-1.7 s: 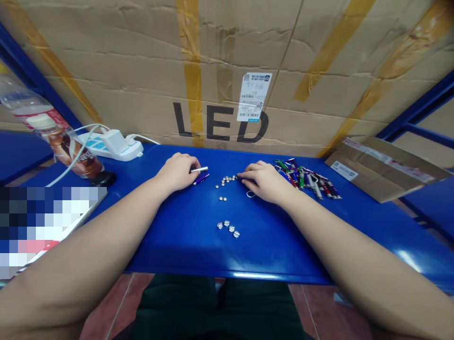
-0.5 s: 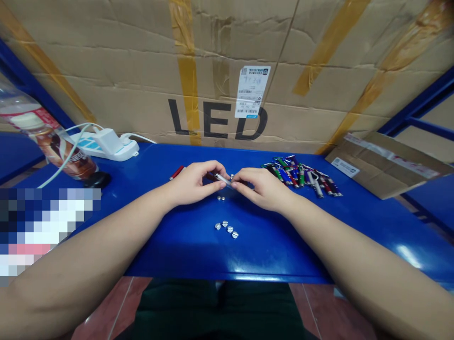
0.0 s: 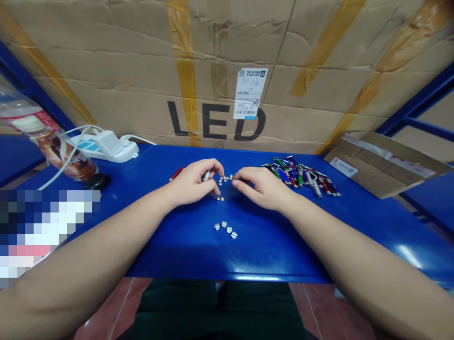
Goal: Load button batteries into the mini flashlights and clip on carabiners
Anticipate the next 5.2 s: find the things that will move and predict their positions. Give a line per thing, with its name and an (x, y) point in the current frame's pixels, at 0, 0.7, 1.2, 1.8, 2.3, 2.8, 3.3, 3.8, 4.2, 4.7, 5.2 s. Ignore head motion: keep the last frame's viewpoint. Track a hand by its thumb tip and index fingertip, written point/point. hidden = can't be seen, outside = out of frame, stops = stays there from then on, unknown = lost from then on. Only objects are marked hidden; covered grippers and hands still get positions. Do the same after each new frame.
silver mini flashlight: (208, 176) (214, 180) (218, 179) (223, 176) (224, 179) (225, 181) (227, 179) (227, 181) (227, 180) (226, 174) (220, 175)
left hand: (214, 183)/(222, 178) (216, 188)/(224, 169) (225, 191)/(237, 169) (230, 179)/(230, 178) (230, 181)/(232, 182) (230, 182)/(231, 187) (232, 181)/(229, 185) (229, 180)/(222, 189) (227, 177)/(223, 185) (224, 179)/(224, 176) (221, 179)/(217, 176)
right hand: (232, 183)/(233, 188) (232, 187)/(219, 177) (229, 192)/(227, 190) (234, 178)/(236, 180) (233, 180)/(235, 188) (232, 184)/(232, 190) (235, 175)/(246, 188) (231, 182)/(243, 193) (234, 178)/(245, 191) (240, 175)/(241, 186) (241, 186)/(240, 186)

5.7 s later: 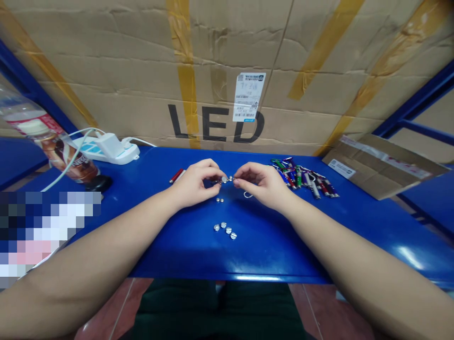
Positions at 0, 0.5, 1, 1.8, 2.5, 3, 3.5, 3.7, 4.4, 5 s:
silver mini flashlight: (216, 178) (218, 183) (219, 183) (211, 176) (213, 178) (216, 184) (211, 174) (210, 168) (214, 174) (217, 178)
silver button battery: (222, 200) (222, 200) (222, 200) (222, 200) (228, 189) (225, 187) hidden hidden hidden hidden
silver button battery: (218, 200) (218, 200) (218, 200) (218, 200) (218, 200) (218, 200) (218, 200) (218, 200) (220, 205) (228, 190)
left hand: (220, 184)/(226, 181) (226, 188)/(232, 184) (226, 189)/(230, 188) (222, 179)/(217, 175) (219, 183)/(221, 181) (224, 189)/(225, 187) (218, 180)/(223, 165) (216, 176)/(218, 166) (218, 180)/(219, 176) (220, 183)/(224, 179)
right hand: (234, 183)/(235, 180) (233, 185)/(231, 185) (233, 186)/(234, 185) (228, 194)/(222, 192) (230, 192)/(229, 194) (229, 190)/(227, 192) (239, 186)/(233, 184) (225, 201)/(216, 198) (226, 208)/(219, 209) (229, 194)/(230, 195)

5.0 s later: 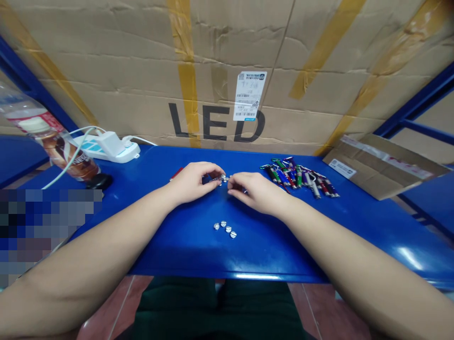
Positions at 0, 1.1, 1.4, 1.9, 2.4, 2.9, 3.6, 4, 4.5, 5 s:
silver flashlight end cap: (223, 223) (223, 223) (223, 223) (224, 213) (230, 196) (229, 189) (233, 183) stops
right hand: (229, 193)/(230, 194) (230, 187)/(226, 186) (230, 193)/(226, 183) (228, 214)/(223, 216) (233, 197)/(228, 200) (229, 191)/(228, 190) (235, 185)/(234, 184) stops

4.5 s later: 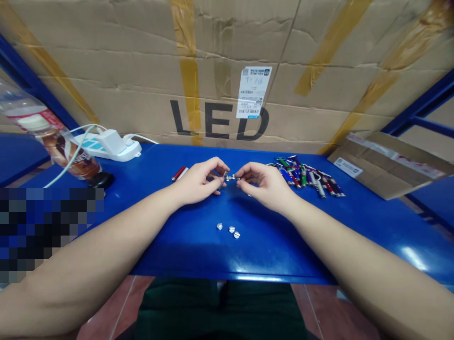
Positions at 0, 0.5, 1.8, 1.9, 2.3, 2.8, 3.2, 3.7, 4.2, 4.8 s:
silver mini flashlight: (216, 178) (217, 178) (225, 180) (226, 181) (227, 179) (229, 181) (230, 184) (232, 183) (231, 179) (228, 179)
left hand: (225, 182)/(227, 174) (225, 182)/(228, 173) (232, 183)/(235, 186) (232, 184)/(237, 185) (232, 181)/(236, 181) (233, 184)/(237, 184) (233, 186)/(234, 190) (235, 189)/(239, 185) (234, 184)/(236, 183) (231, 183)/(235, 182)
right hand: (237, 184)/(237, 180) (237, 185)/(237, 180) (234, 184)/(239, 184) (233, 184)/(241, 183) (231, 180)/(236, 183) (234, 180)/(240, 195) (236, 188)/(239, 195) (233, 176)/(245, 194) (237, 183)/(238, 186) (253, 177)/(251, 182)

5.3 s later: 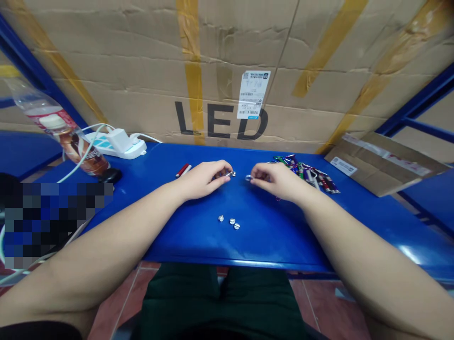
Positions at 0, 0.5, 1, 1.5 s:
silver carabiner: (250, 178) (243, 169) (242, 165) (239, 165)
left hand: (230, 178)/(232, 174) (235, 179)/(235, 172) (237, 181)/(236, 175) (239, 181)/(237, 176)
right hand: (251, 182)/(253, 181) (242, 173)/(243, 166) (244, 164)/(246, 171) (239, 170)/(242, 169)

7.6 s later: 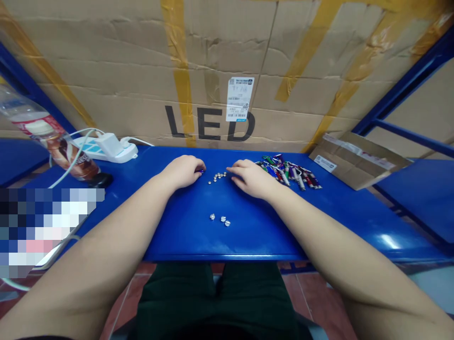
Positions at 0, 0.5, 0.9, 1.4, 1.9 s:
purple mini flashlight: (199, 171) (205, 172) (206, 172) (214, 176) (219, 179)
left hand: (201, 173)/(205, 171) (211, 177)/(216, 173) (213, 177)/(217, 174) (222, 183)/(225, 176) (225, 188)/(226, 177)
right hand: (232, 177)/(225, 170) (236, 179)/(231, 181) (242, 183)/(237, 185) (233, 175)/(239, 172) (228, 181)/(231, 183)

